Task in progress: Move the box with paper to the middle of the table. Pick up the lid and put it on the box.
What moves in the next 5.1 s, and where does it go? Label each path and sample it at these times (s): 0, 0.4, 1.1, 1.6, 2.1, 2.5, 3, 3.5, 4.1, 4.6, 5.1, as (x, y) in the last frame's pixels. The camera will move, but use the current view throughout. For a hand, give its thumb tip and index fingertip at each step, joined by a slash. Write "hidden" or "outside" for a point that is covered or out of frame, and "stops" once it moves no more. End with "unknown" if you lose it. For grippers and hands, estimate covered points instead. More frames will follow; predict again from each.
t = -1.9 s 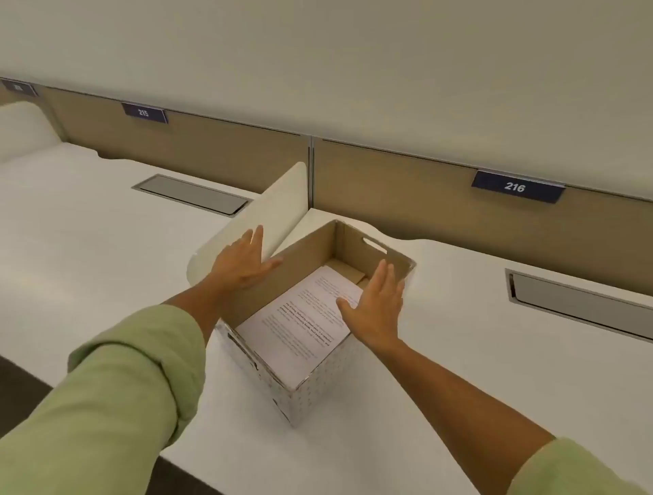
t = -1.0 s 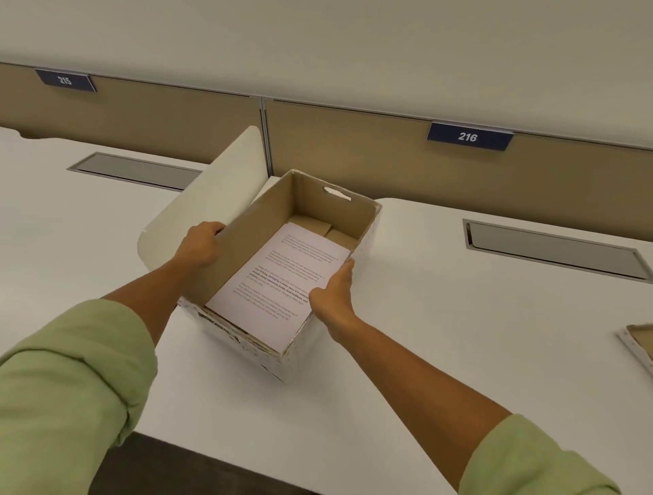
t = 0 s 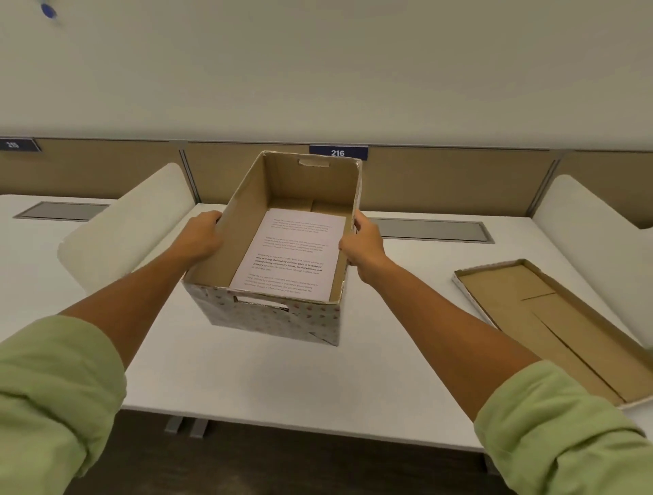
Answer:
patterned cardboard box with paper: (286, 250) (329, 262) (343, 302) (343, 311) (345, 313) (347, 311) (341, 314) (325, 317) stops
left hand: (223, 224)/(226, 224) (280, 234)/(279, 228) (299, 280)/(299, 277) (296, 292)/(296, 279) (294, 292)/(293, 278) (296, 291)/(292, 277) (302, 293)/(293, 277) (308, 305)/(292, 286) (446, 312)/(429, 289) (529, 342)/(512, 318) (541, 330)/(518, 311)
right hand: (333, 234)/(344, 210) (389, 239)/(388, 217) (385, 277)/(391, 261) (396, 304)/(402, 275) (396, 301)/(404, 275) (395, 301)/(403, 276) (393, 295)/(402, 279) (451, 323)/(452, 302) (513, 352)/(513, 323) (575, 371)/(578, 345) (619, 343)/(630, 326)

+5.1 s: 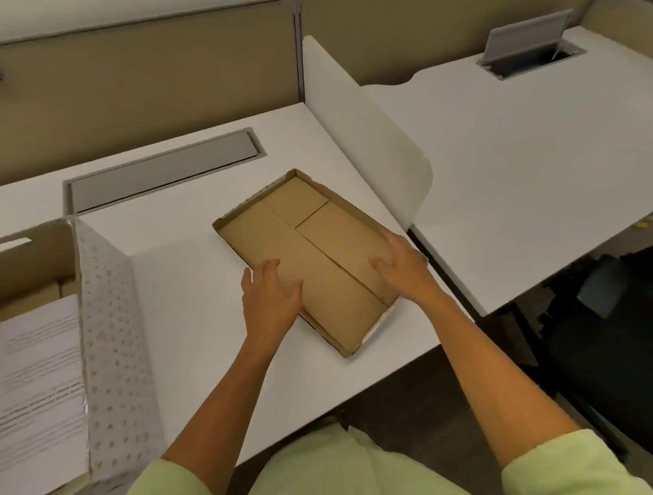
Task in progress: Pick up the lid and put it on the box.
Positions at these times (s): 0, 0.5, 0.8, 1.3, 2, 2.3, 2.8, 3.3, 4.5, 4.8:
box lid with pink hearts: (319, 259) (318, 256) (320, 254) (329, 267) (359, 260) (340, 276) (152, 345) outside outside outside
left hand: (298, 277)/(276, 259) (316, 271)/(306, 258) (316, 261)/(306, 247) (300, 257)/(285, 237) (417, 281)/(370, 241) (440, 324)/(368, 257) (130, 455)/(51, 408) unknown
right hand: (370, 256)/(381, 228) (368, 242)/(373, 212) (389, 232)/(378, 232) (383, 254)/(374, 250) (404, 289)/(413, 268) (405, 472)/(342, 294) outside/(166, 381) outside/(72, 307) outside outside

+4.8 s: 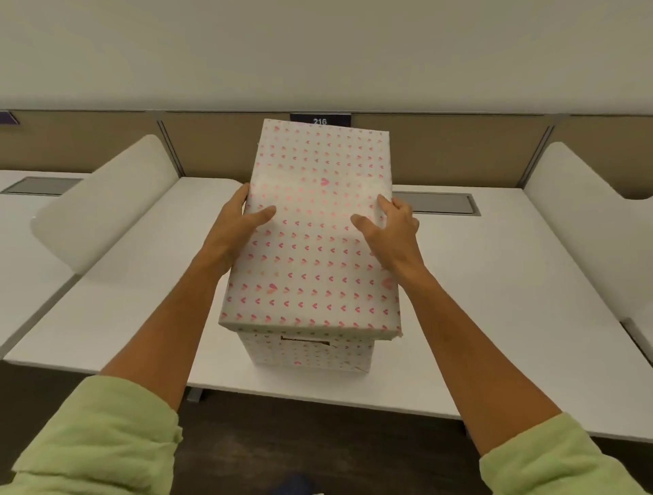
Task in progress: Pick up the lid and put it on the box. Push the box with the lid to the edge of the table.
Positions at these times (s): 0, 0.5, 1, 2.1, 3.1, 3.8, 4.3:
box lid with pink hearts: (317, 227) (315, 257) stops
left hand: (277, 204)/(262, 189) (282, 230)/(266, 219) (279, 236)/(268, 229) (273, 247)/(265, 232) (299, 259)/(289, 237) (297, 260)/(292, 241) (296, 257)/(283, 236)
right hand: (353, 213)/(379, 195) (346, 246)/(370, 235) (340, 247)/(364, 237) (336, 253)/(360, 239) (326, 270)/(356, 248) stops

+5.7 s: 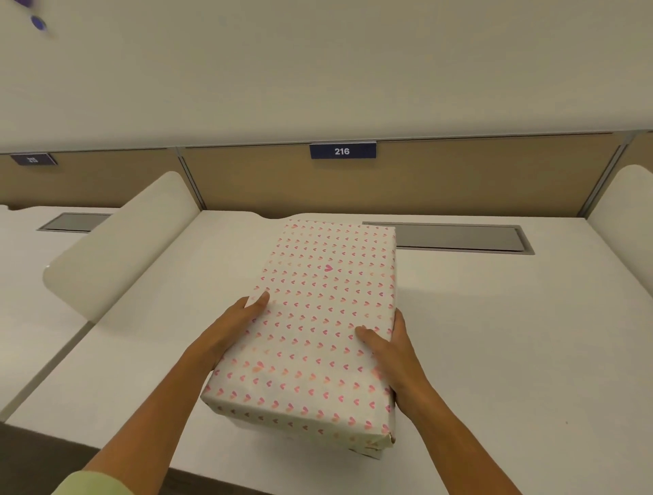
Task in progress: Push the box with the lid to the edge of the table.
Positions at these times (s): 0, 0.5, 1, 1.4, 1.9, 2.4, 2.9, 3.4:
patterned cardboard box with paper: (298, 434) (233, 393) (147, 331) (116, 303) (137, 280) (154, 274) stops
box lid with pink hearts: (318, 318) (258, 285) (180, 244) (148, 228) (160, 219) (175, 219) stops
left hand: (267, 292)/(252, 300) (205, 260)/(199, 268) (136, 224)/(141, 235) (115, 219)/(118, 226) (133, 213)/(136, 222) (151, 217)/(150, 224) (155, 212)/(154, 222) (158, 215)/(148, 208)
right hand: (354, 325)/(379, 309) (289, 292)/(316, 277) (197, 249)/(241, 231) (157, 230)/(200, 215) (169, 220)/(202, 209) (183, 220)/(215, 212) (189, 222)/(217, 214) (186, 220)/(211, 216)

